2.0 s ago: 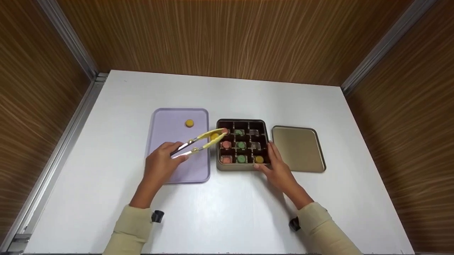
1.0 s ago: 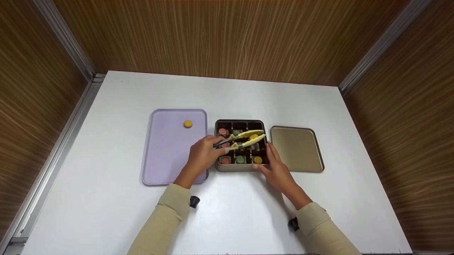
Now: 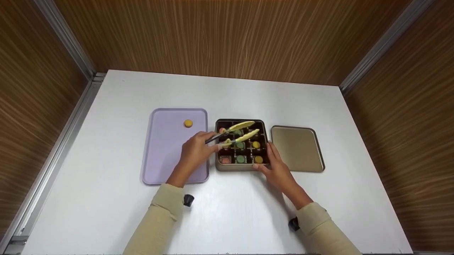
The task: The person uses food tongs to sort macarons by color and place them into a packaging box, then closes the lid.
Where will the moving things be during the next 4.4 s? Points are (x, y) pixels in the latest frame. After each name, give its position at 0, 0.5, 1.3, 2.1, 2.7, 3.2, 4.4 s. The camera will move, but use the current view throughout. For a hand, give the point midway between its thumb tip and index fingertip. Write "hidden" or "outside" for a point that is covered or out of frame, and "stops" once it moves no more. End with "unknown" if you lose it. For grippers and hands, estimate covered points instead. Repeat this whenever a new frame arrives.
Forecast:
yellow-tipped metal tongs: (228, 137) (194, 130) (167, 137) (168, 138) (167, 138) (173, 135) (221, 133)
yellow macaron: (188, 123) (188, 123) (188, 123) (188, 124) (188, 123) (196, 120) (246, 123)
left hand: (222, 138) (192, 134) (165, 141) (166, 142) (165, 142) (171, 140) (218, 135)

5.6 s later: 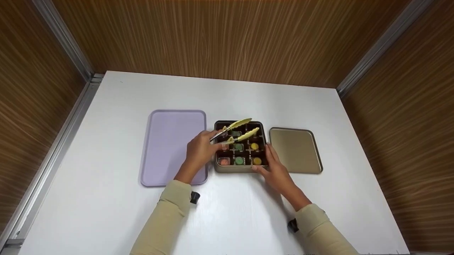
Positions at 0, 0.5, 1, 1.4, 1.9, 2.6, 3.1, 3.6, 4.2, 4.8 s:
yellow-tipped metal tongs: (228, 135) (205, 130) (163, 127) (136, 129) (121, 136) (122, 139) stops
left hand: (226, 136) (203, 133) (161, 132) (136, 136) (123, 141) (125, 144) (123, 142) (143, 138) (226, 167) (266, 177)

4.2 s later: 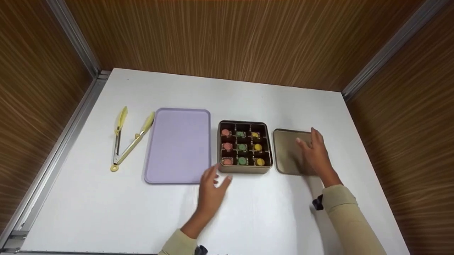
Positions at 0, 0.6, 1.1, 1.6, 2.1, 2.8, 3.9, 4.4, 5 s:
square gold tin lid: (299, 152) (299, 152) (299, 152) (298, 152) (297, 154) (301, 154) (302, 152) (277, 151) (253, 150)
left hand: (230, 167) (269, 178) (281, 172) (288, 170) (287, 168) (285, 169) (282, 169) (255, 170) (231, 170)
right hand: (310, 131) (317, 132) (316, 132) (318, 133) (319, 137) (321, 138) (326, 133) (303, 129) (282, 124)

